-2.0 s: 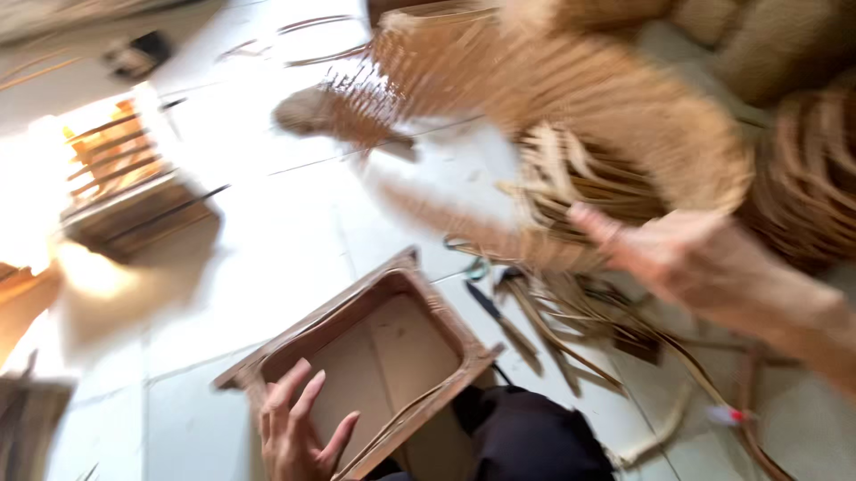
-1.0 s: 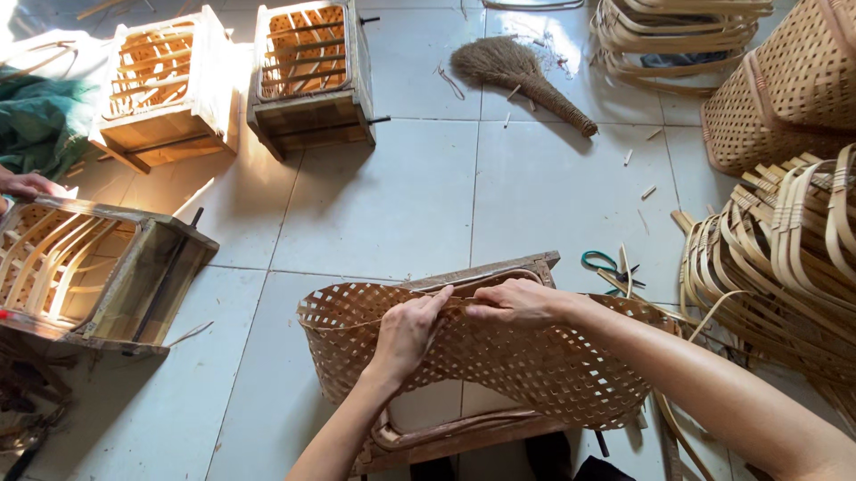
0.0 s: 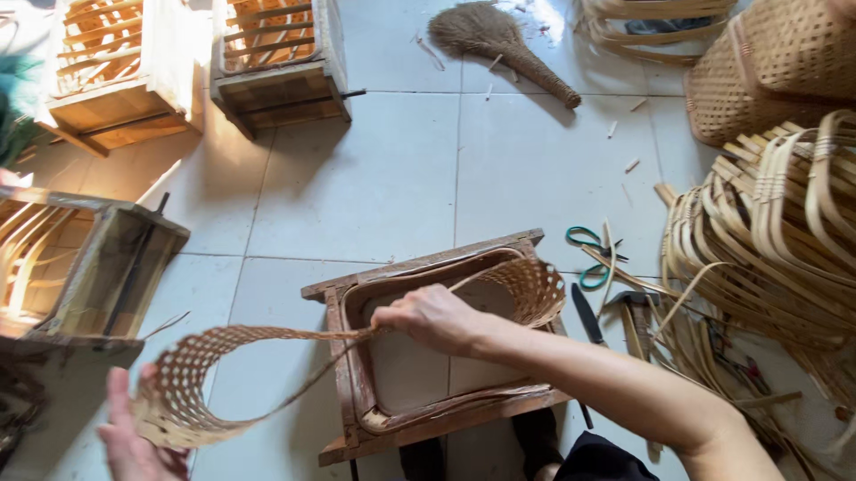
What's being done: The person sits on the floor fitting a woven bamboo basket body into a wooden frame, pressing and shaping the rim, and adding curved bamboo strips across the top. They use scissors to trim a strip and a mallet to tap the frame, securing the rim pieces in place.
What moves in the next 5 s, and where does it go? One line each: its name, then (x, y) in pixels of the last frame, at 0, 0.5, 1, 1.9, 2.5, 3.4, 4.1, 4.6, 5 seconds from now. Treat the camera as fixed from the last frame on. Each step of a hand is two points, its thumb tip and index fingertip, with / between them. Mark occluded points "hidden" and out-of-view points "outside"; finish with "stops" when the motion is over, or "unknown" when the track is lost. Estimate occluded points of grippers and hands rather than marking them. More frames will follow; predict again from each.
woven bamboo basket body: (354, 345) (453, 334) (467, 340) (448, 342) (448, 344) (443, 352) (456, 352) (454, 353) (450, 347)
left hand: (90, 419)/(121, 369) (301, 401)/(294, 358) (372, 366)/(358, 342) (422, 347)/(413, 319) (427, 347)/(432, 337) (481, 394)/(472, 359) (350, 311)/(341, 278) (351, 315)/(344, 287) (391, 315)/(377, 277)
right hand: (398, 321)/(382, 319) (466, 322)/(451, 304) (476, 321)/(462, 320) (436, 337)/(435, 334) (547, 335)/(545, 308) (529, 332)/(529, 299) (527, 267)/(500, 235) (438, 311)/(434, 309) (449, 304)/(439, 285)

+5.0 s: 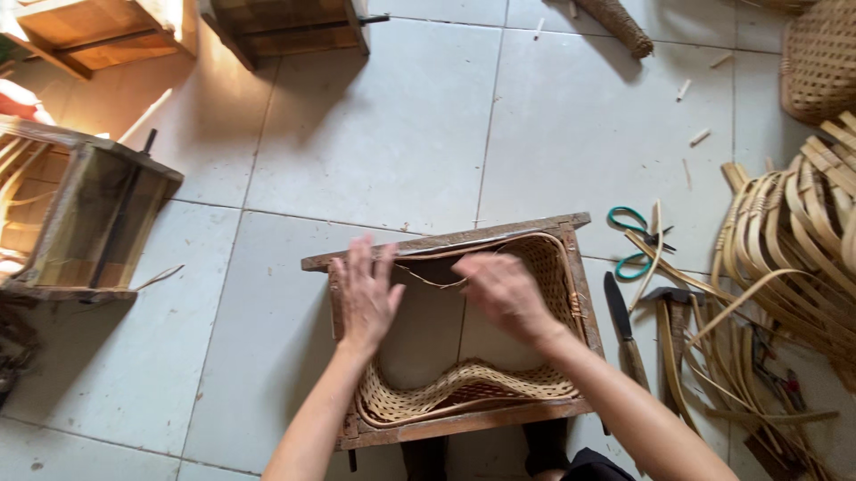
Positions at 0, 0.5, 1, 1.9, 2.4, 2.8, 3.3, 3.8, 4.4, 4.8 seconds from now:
left hand: (401, 286)/(389, 245) (484, 349)/(474, 317) (503, 417)/(487, 375) (461, 388)/(469, 382) (473, 281)/(455, 220) (477, 267)/(458, 228) (470, 282)/(450, 232) (459, 274)/(452, 231) (457, 253)/(455, 232) (462, 261)/(453, 232)
right hand: (467, 285)/(459, 264) (530, 272)/(529, 240) (466, 387)/(455, 372) (587, 401)/(577, 383) (462, 323)/(462, 300) (436, 284)/(439, 286) (471, 258)/(467, 251) (473, 247)/(473, 244) (461, 262)/(454, 260) (421, 278)/(418, 265)

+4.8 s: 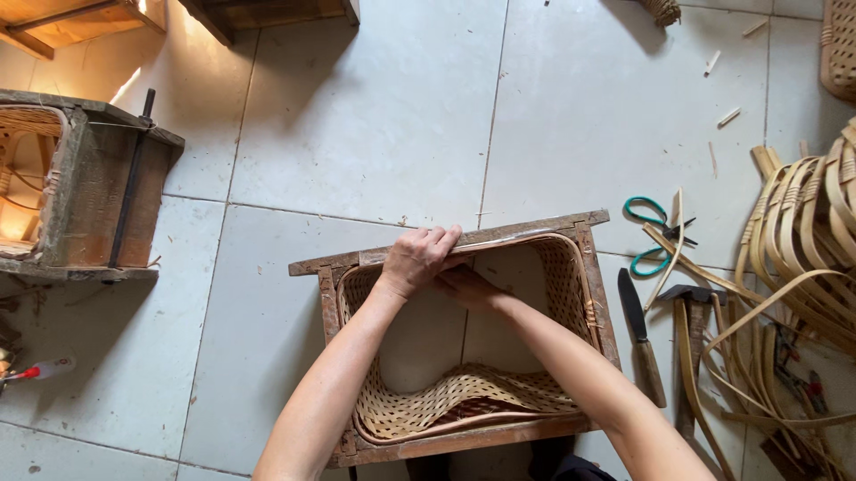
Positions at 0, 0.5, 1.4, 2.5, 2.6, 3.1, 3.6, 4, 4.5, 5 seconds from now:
woven bamboo basket body: (465, 338) (469, 337) (436, 331) (469, 340) stops
rounded rectangular bamboo hoop: hidden hidden hidden (720, 260) (547, 300) (492, 313) (470, 320) (463, 311) stops
left hand: (464, 257)/(454, 226) (483, 301)/(463, 247) (444, 445)/(461, 400) (533, 384)/(548, 338) (531, 385)/(562, 348) (513, 376)/(523, 372) (491, 383)/(501, 373) (487, 370)/(488, 360) (432, 287)/(433, 262) (443, 276)/(444, 272)
right hand: (421, 275)/(417, 259) (437, 266)/(403, 280) (466, 390)/(454, 369) (747, 468)/(680, 441) (762, 435)/(679, 428) (542, 240)/(546, 233) (524, 234)/(536, 221) (546, 257)/(547, 249) (575, 304)/(562, 276) (548, 300)/(540, 267)

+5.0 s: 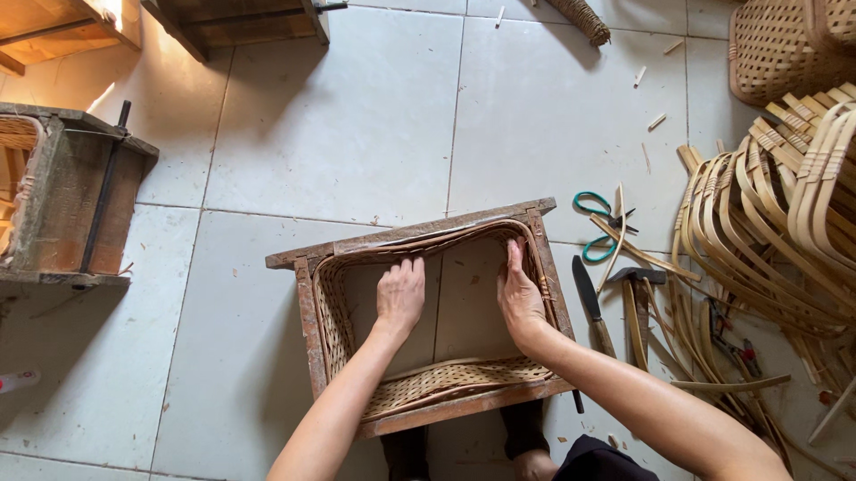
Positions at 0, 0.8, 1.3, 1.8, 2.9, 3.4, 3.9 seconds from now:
left hand: (415, 274)/(416, 270) (418, 261)/(419, 273) (383, 370)/(378, 372) (382, 368)/(376, 371) (448, 412)/(456, 394) (410, 272)/(410, 258) (417, 260)/(415, 250)
right hand: (514, 292)/(505, 261) (471, 352)/(481, 358) (453, 365)/(432, 357) (435, 341)/(433, 334) (476, 417)/(464, 376) (462, 268)/(454, 250) (448, 250)/(445, 245)

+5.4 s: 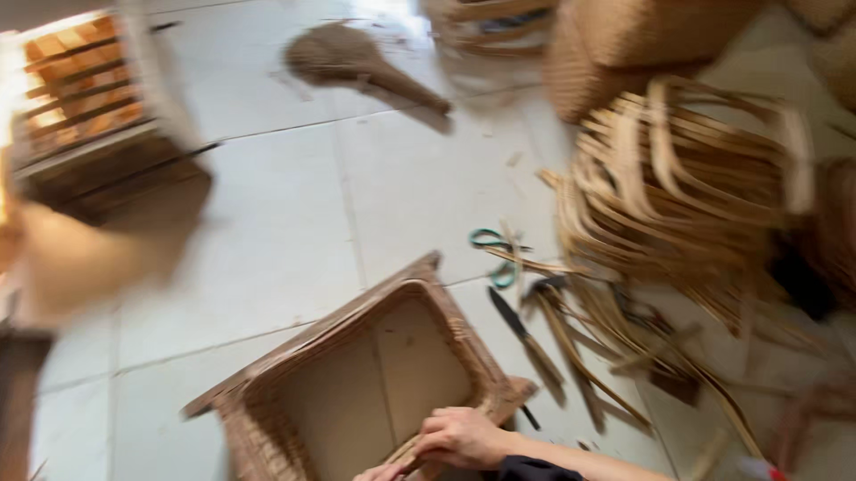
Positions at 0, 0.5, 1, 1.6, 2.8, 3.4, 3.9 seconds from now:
rounded rectangular bamboo hoop: (729, 147) (729, 147) (742, 142) (430, 336) (385, 364) (384, 369) (379, 378)
right hand: (433, 459)/(424, 454) (485, 340)/(473, 328) (717, 185)/(716, 184) (452, 445)/(410, 433) (415, 480)/(386, 480) (413, 470)/(391, 473) (458, 269)/(467, 267)

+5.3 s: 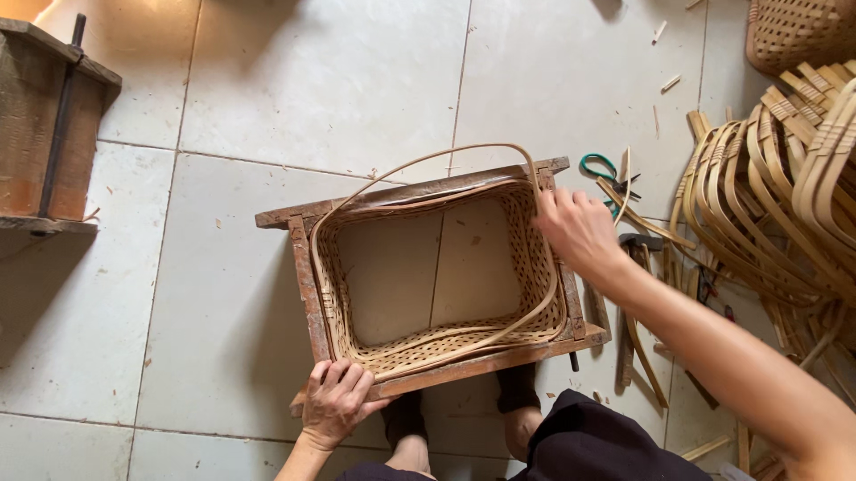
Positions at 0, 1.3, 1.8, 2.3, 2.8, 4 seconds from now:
rounded rectangular bamboo hoop: (435, 262) (425, 262) (433, 255) (433, 250) (441, 245) (431, 263)
left hand: (388, 399)/(366, 376) (382, 390)/(355, 366) (388, 380)/(360, 357) (390, 374)/(360, 352) (398, 363)/(370, 341) (413, 352)/(389, 323)
right hand: (538, 232)/(553, 214) (544, 332)/(530, 321) (542, 334)/(534, 309) (545, 326)/(532, 309) (538, 324)/(539, 297) (432, 185)/(434, 182)

